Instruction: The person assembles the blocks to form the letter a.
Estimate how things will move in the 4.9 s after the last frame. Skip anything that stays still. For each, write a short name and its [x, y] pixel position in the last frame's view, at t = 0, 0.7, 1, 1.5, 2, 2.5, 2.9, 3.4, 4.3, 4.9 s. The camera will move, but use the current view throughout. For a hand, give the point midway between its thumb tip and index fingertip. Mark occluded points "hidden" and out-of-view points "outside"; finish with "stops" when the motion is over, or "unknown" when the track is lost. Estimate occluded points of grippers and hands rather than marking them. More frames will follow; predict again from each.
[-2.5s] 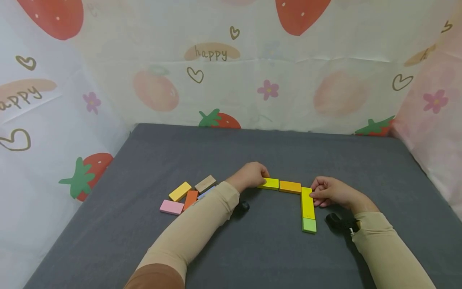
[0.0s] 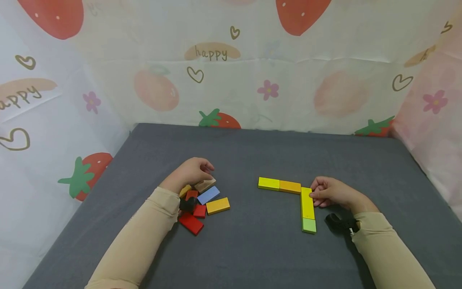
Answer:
plain wooden block: [206, 185] [208, 182] [208, 182] [209, 182] [207, 177] [222, 178] [246, 190] [274, 207] [306, 233] [309, 242]
left hand: [212, 173] [207, 180] [207, 181] [208, 179] [206, 173] [222, 172] [243, 183] [268, 197] [294, 222] [298, 232]

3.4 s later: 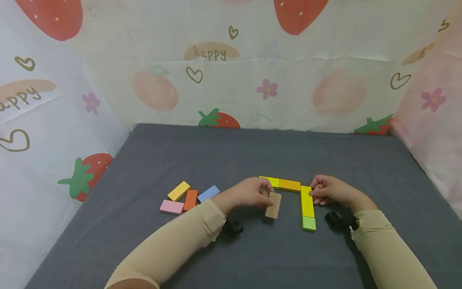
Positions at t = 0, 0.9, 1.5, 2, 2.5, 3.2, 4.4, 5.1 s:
plain wooden block: [274, 206] [305, 231] [309, 240] [312, 243] stops
left hand: [267, 196] [294, 220] [298, 230] [299, 233] [299, 234] [307, 243] [305, 236] [306, 241]

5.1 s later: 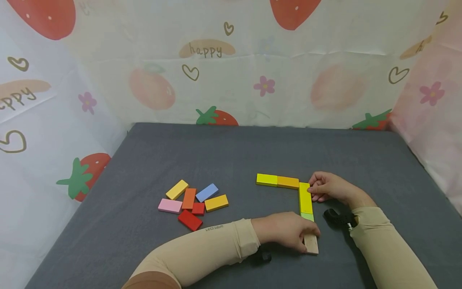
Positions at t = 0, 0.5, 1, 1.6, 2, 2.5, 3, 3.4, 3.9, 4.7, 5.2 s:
light blue block: [206, 193] [206, 193] [206, 193] [206, 193] [206, 193] [209, 191] [211, 192] [212, 192] [213, 192] [244, 188] [271, 200]
left hand: [304, 238] [293, 223] [259, 196] [225, 178] [212, 178] [211, 187] [212, 189] [214, 189] [215, 186] [244, 182] [268, 193]

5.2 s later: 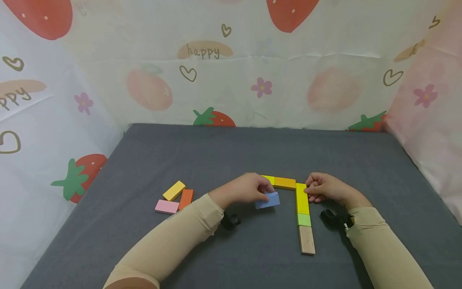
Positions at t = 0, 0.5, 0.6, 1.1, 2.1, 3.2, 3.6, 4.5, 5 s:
light blue block: [268, 201] [279, 210] [281, 211] [285, 211] stops
left hand: [265, 194] [276, 202] [277, 203] [280, 203] [281, 204] [243, 187] [226, 191] [216, 201] [219, 197]

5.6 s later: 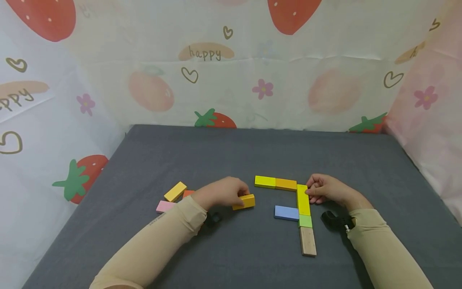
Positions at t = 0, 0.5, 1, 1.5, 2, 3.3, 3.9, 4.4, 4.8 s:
yellow-orange block: [245, 202] [258, 206] [262, 209] stops
left hand: [242, 199] [254, 203] [258, 202] [260, 204] [258, 202] [230, 189] [205, 185] [193, 187] [188, 189]

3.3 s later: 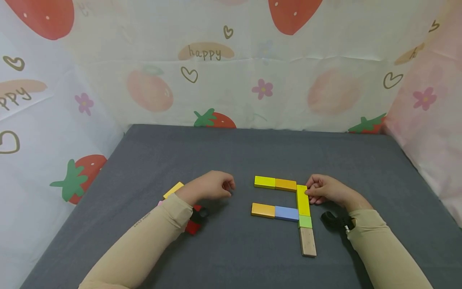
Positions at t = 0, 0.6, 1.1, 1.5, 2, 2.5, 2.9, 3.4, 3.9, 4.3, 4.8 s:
red-orange block: [188, 199] [188, 199] [188, 199] [187, 202] [189, 202] [195, 201] [197, 201] [198, 201] [198, 201] [198, 196] [213, 197]
left hand: [229, 190] [204, 185] [192, 187] [188, 189] [191, 193] [194, 197] [196, 196] [196, 196] [197, 196] [200, 188] [214, 188]

